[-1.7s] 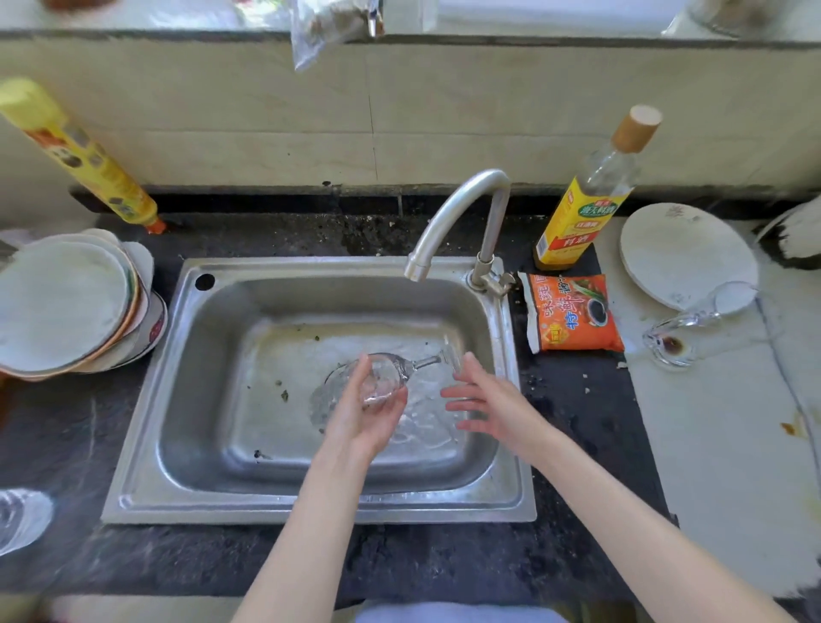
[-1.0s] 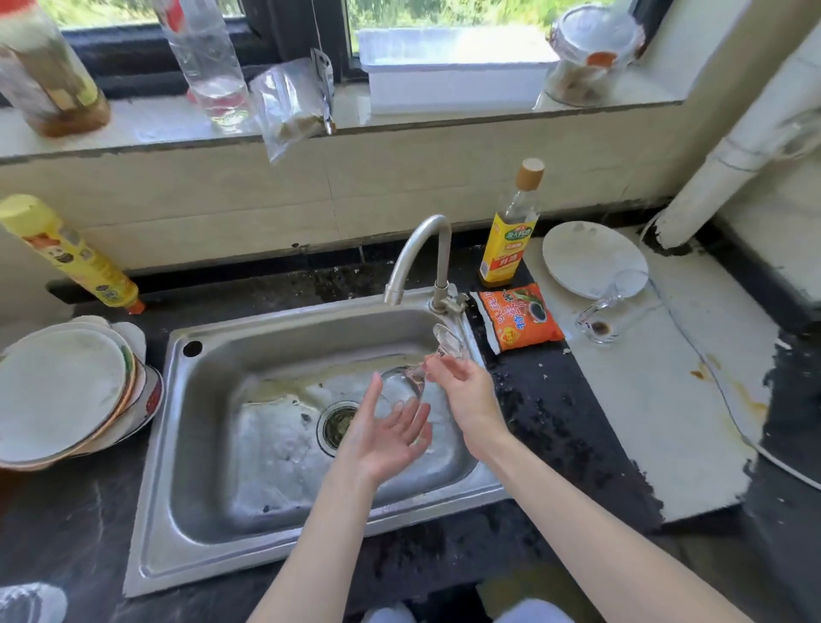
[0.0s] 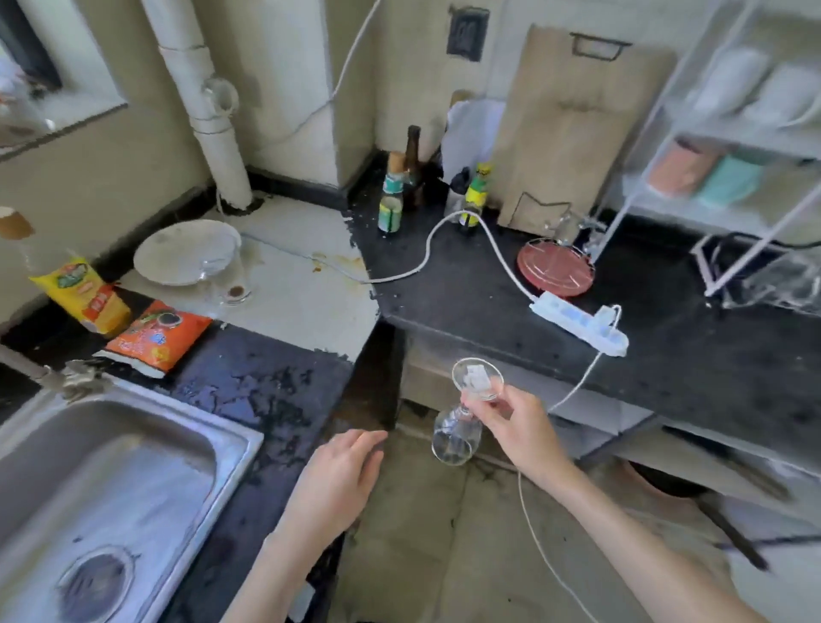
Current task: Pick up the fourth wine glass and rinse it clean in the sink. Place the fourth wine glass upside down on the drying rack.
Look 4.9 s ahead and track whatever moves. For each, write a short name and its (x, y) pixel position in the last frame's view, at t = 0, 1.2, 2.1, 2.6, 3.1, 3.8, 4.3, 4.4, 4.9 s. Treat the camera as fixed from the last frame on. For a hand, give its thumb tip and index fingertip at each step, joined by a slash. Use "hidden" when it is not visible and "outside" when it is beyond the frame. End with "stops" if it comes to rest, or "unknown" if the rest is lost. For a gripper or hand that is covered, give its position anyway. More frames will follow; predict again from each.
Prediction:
clear wine glass: (464, 415) outside outside outside hidden hidden hidden hidden hidden
left hand: (382, 452)/(387, 445) outside outside outside outside/(815, 355) (446, 427)/(418, 410) (242, 340)/(223, 329) (214, 332)/(196, 320) (176, 316)/(163, 310)
right hand: (463, 401)/(460, 396) outside outside outside outside (473, 342)/(447, 320) (295, 268)/(279, 249) (267, 259)/(253, 236) (215, 275)/(186, 232)

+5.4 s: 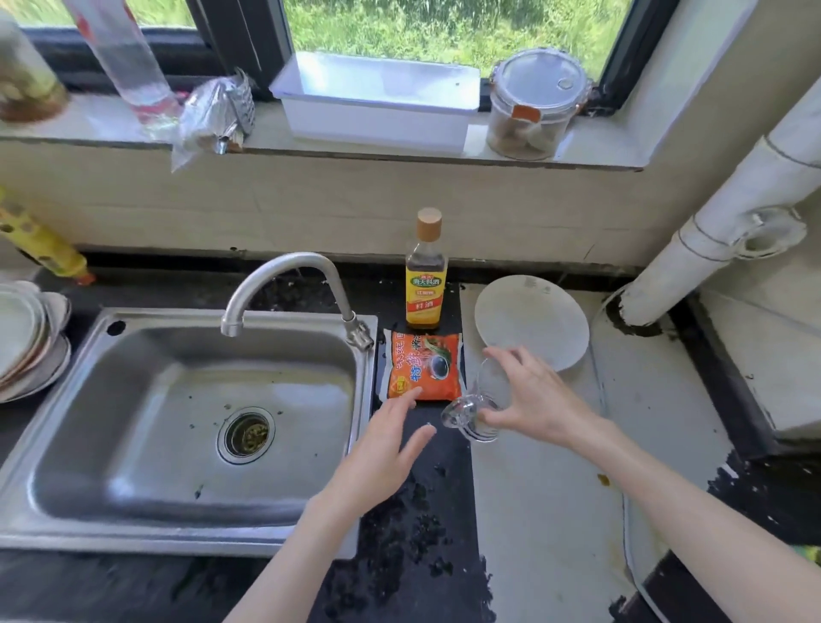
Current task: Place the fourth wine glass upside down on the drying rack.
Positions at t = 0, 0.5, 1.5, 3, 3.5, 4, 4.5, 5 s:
clear glass mug with handle: (485, 401) (288, 438) (227, 394) (257, 391) (253, 396) (261, 381) (276, 383) (281, 375)
faucet lever handle: (363, 339) (363, 339) (351, 354) (327, 350) stops
left hand: (433, 421)/(424, 381) (251, 417)/(245, 449) (196, 378)/(184, 394) (210, 332)/(261, 350) (233, 335)/(256, 354) (222, 319)/(240, 342) (271, 354)/(232, 311) (264, 391)/(251, 328)
right hand: (473, 407)/(482, 342) (262, 451)/(294, 365) (313, 389)/(338, 361) (250, 345)/(218, 384) (236, 341)/(207, 388) (266, 360)/(248, 368) (275, 372)/(258, 379) (282, 368)/(263, 369)

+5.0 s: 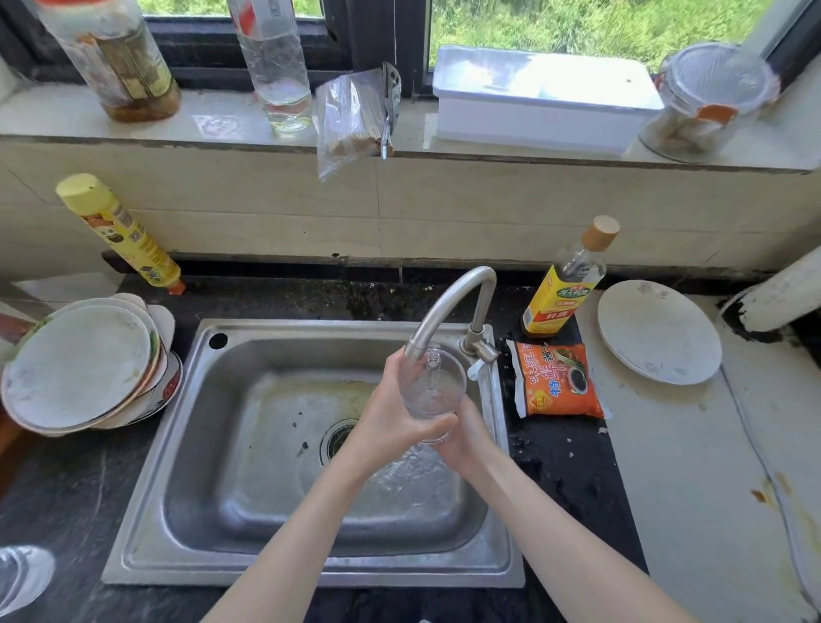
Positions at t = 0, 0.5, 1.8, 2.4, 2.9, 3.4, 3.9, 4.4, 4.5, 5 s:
clear glass mug with handle: (432, 394) (427, 391) (419, 417) (416, 393) (423, 400) (434, 402) (423, 414) (420, 419) (416, 419) (412, 404)
left hand: (461, 420)/(426, 349) (442, 396)/(396, 345) (444, 449)/(470, 423) (390, 351)/(443, 383) (440, 390)/(444, 402) (430, 430)/(432, 421) (450, 450)/(463, 425) (412, 396)/(448, 396) (405, 390)/(443, 396) (390, 382)/(434, 393)
right hand: (431, 387)/(408, 388) (456, 376)/(426, 388) (442, 385)/(430, 401) (443, 368)/(429, 359) (444, 390)/(416, 391) (459, 391)/(430, 395) (442, 383)/(429, 406) (435, 371)/(416, 400) (431, 374)/(421, 399) (436, 371)/(404, 396)

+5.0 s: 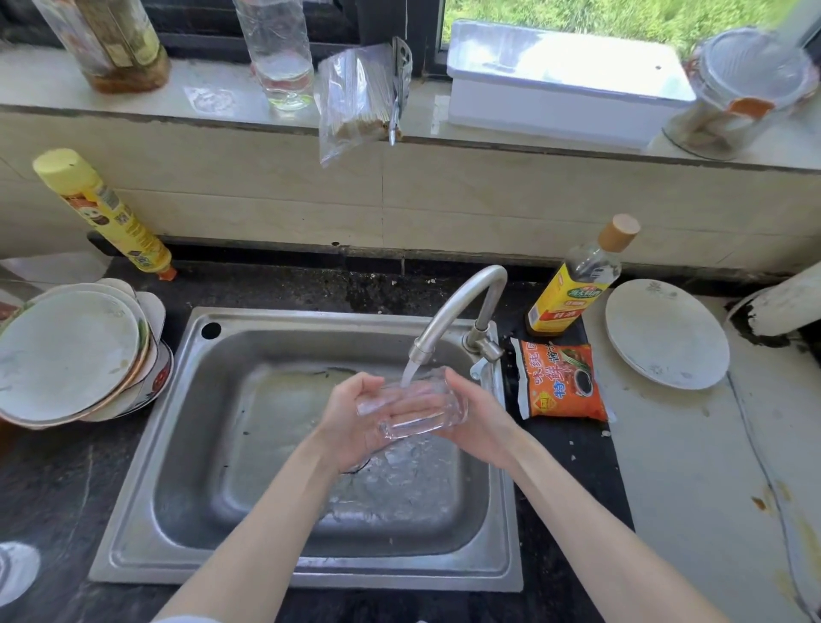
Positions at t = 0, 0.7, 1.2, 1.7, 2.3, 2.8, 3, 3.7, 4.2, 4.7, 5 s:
clear glass mug with handle: (414, 406) (419, 399) (399, 406) (387, 413) (413, 409) (413, 403) (411, 407) (415, 410) (416, 440) (417, 449) (425, 455)
faucet lever handle: (478, 367) (478, 367) (478, 367) (478, 367) (478, 367) (480, 370) (484, 360) (500, 343) (498, 351) stops
left hand: (392, 384)/(438, 396) (402, 368)/(445, 385) (363, 387)/(396, 401) (360, 413)/(360, 425) (422, 398)/(414, 409) (432, 406)/(411, 416) (431, 408)/(411, 420) (431, 410)/(410, 421) (376, 414)/(371, 429) (385, 457)/(390, 450) (392, 452)/(395, 466)
right hand: (440, 372)/(405, 396) (446, 365)/(413, 380) (416, 382)/(413, 379) (383, 415)/(390, 370) (427, 414)/(416, 415) (474, 384)/(484, 369) (469, 374)/(489, 341) (500, 340)/(512, 328) (452, 406)/(443, 415) (417, 469)/(434, 401) (414, 481)/(439, 409)

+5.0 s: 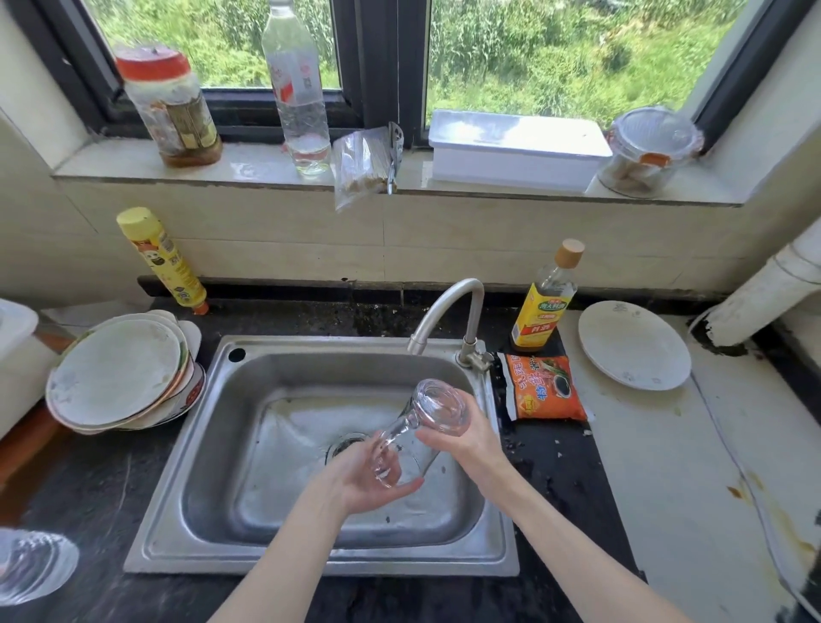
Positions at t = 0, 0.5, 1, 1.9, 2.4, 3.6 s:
clear glass mug with handle: (422, 432) (498, 467) outside hidden hidden hidden
left hand: (395, 437)/(397, 445) (412, 441)/(412, 414) outside unknown
right hand: (412, 440)/(433, 395) (475, 481)/(497, 420) outside unknown

